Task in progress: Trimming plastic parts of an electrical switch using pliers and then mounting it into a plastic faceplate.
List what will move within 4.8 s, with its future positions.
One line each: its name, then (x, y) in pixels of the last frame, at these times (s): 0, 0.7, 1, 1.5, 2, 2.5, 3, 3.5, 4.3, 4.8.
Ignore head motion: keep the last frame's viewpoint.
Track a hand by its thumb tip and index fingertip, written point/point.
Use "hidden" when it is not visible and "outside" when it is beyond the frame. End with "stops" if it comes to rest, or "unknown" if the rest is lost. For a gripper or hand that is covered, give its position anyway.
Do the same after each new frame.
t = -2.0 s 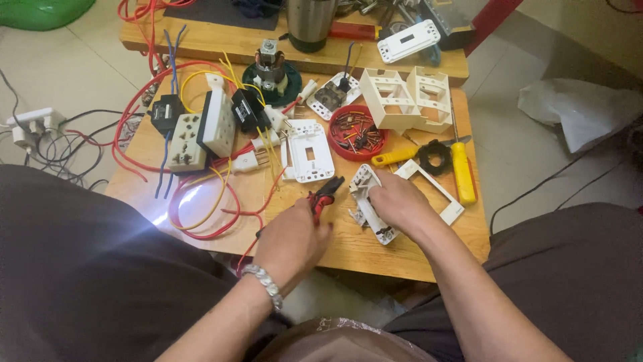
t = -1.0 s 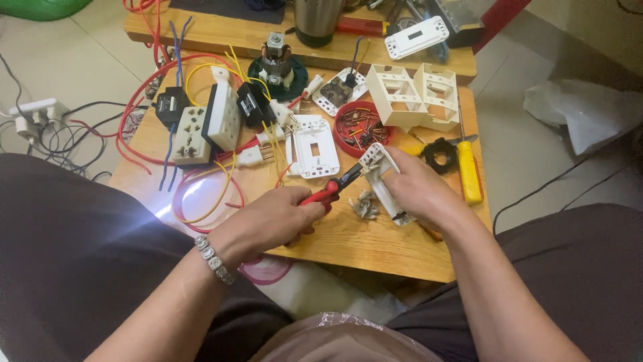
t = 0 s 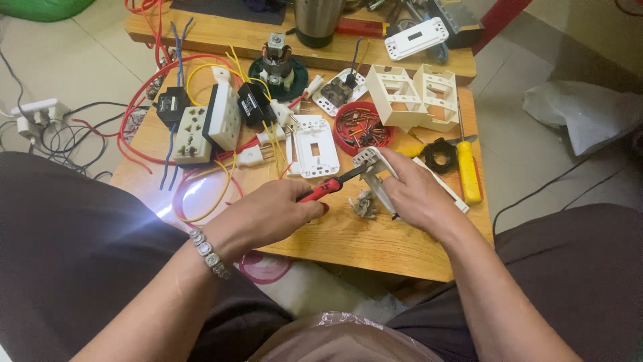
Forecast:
red and black pliers: (328, 188) (327, 185) (328, 187) (328, 184) (329, 186) (331, 179) (334, 178) (327, 179) (319, 198) (318, 197)
white switch mounting plate: (377, 183) (373, 180) (373, 182) (371, 181) (370, 181) (380, 183) (383, 177) (376, 181) (364, 223) (364, 221)
left hand: (321, 210)/(312, 221) (322, 208)/(315, 211) (321, 211)/(310, 216) (317, 214)/(319, 182) (315, 208)/(315, 184) (323, 202)/(318, 173) (319, 201)/(323, 164) (307, 202)/(316, 166) (307, 219)/(315, 184) (305, 218)/(315, 181)
right hand: (397, 187)/(370, 152) (387, 191)/(368, 151) (386, 192)/(365, 153) (383, 192)/(360, 150) (386, 198)/(365, 149) (375, 204)/(366, 153) (370, 205)/(372, 141) (367, 210)/(367, 139) (407, 194)/(409, 191) (424, 191)/(422, 188)

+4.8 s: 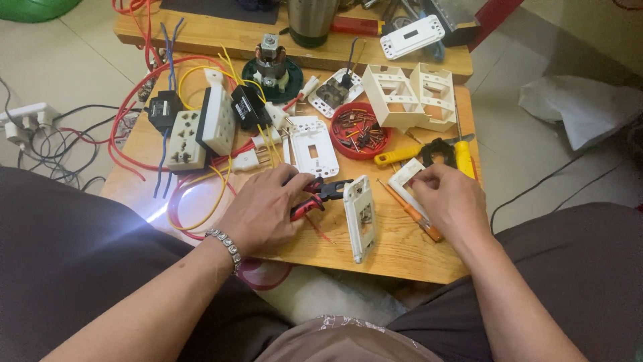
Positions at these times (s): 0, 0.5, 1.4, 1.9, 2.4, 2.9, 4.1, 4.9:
yellow-handled knife: (415, 152) (415, 152) (396, 154) (398, 155) (412, 207) (425, 204) (426, 193) (420, 207)
white rectangular faceplate frame: (412, 183) (412, 183) (412, 183) (418, 181) (421, 180) (412, 212) stops
orange tester screwdriver: (412, 212) (387, 205) (380, 223) stops
right hand: (419, 187)/(417, 184) (397, 212)/(399, 201) (394, 165)/(394, 152) (386, 163)/(384, 145) (405, 226)/(428, 186) (432, 216)/(416, 201) (429, 202)/(422, 179) (416, 215)/(431, 234)

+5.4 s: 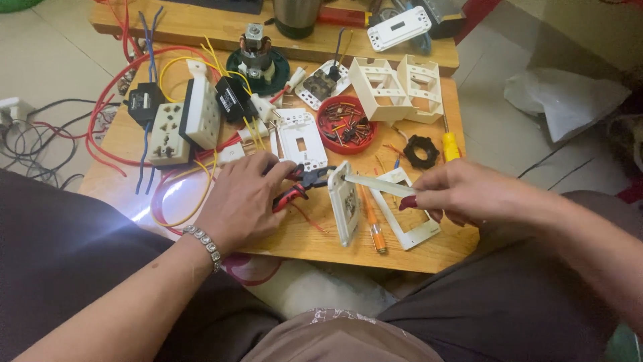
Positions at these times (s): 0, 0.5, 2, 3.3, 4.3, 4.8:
white switch mounting plate: (344, 203) (347, 210) (332, 214) (343, 171) (327, 180) (330, 191)
yellow-handled knife: (415, 193) (428, 205) (429, 212) (401, 208) (393, 257) (425, 267)
left hand: (288, 203)/(290, 166) (283, 208)/(292, 170) (285, 199)/(285, 175) (298, 189)/(285, 170) (275, 197)/(274, 169) (269, 195)/(276, 169)
right hand: (412, 202)/(414, 217) (417, 208)/(414, 224) (402, 199)/(407, 209) (389, 179)/(377, 181) (372, 228)/(360, 249) (385, 235)/(373, 240)

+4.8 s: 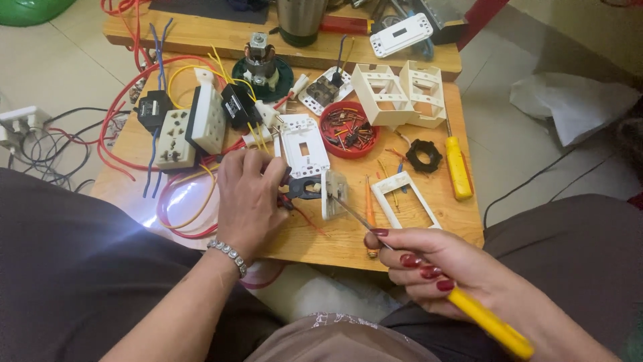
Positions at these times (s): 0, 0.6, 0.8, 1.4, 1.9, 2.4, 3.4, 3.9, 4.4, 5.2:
red and black pliers: (289, 191) (290, 195) (289, 195) (290, 194) (291, 194) (291, 194) (295, 193) (295, 198) (306, 191) (306, 191)
white switch mounting plate: (333, 194) (334, 196) (334, 196) (336, 196) (336, 195) (336, 194) (338, 193) (359, 168) (359, 164) (352, 173)
yellow-handled knife: (426, 269) (417, 263) (416, 263) (381, 222) (381, 220) (381, 214) (365, 203) (384, 185) (388, 187) (381, 192)
left hand: (273, 198)/(280, 172) (276, 204)/(280, 179) (276, 204)/(280, 181) (277, 208)/(279, 183) (278, 211)/(280, 182) (279, 215)/(279, 191) (284, 209)/(282, 194) (296, 220)/(294, 178) (331, 189)/(328, 158) (330, 172)/(331, 164)
right hand: (386, 237)/(375, 243) (378, 239)/(374, 261) (381, 240)/(377, 260) (389, 234)/(402, 237) (388, 231)/(404, 232) (399, 228)/(401, 229) (333, 229)/(328, 160) (360, 202)/(359, 158) (349, 197)/(357, 185) (343, 210)/(351, 183)

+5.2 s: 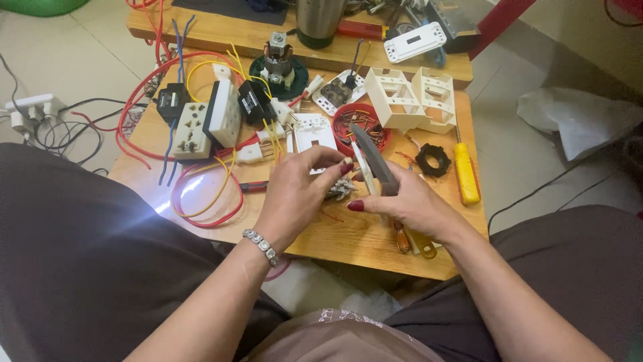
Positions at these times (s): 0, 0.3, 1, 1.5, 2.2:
red and black pliers: (257, 187) (257, 187) (307, 196) (316, 194) (333, 191)
white switch mounting plate: (366, 172) (385, 185) (404, 171) stops
yellow-handled knife: (393, 191) (408, 202) (415, 207) stops
left hand: (346, 169)/(346, 162) (309, 181)/(307, 175) (302, 211)/(287, 191) (315, 214)/(303, 184) (333, 207)/(316, 198)
right hand: (356, 207)/(364, 182) (390, 150)/(375, 179) (437, 134)/(383, 166) stops

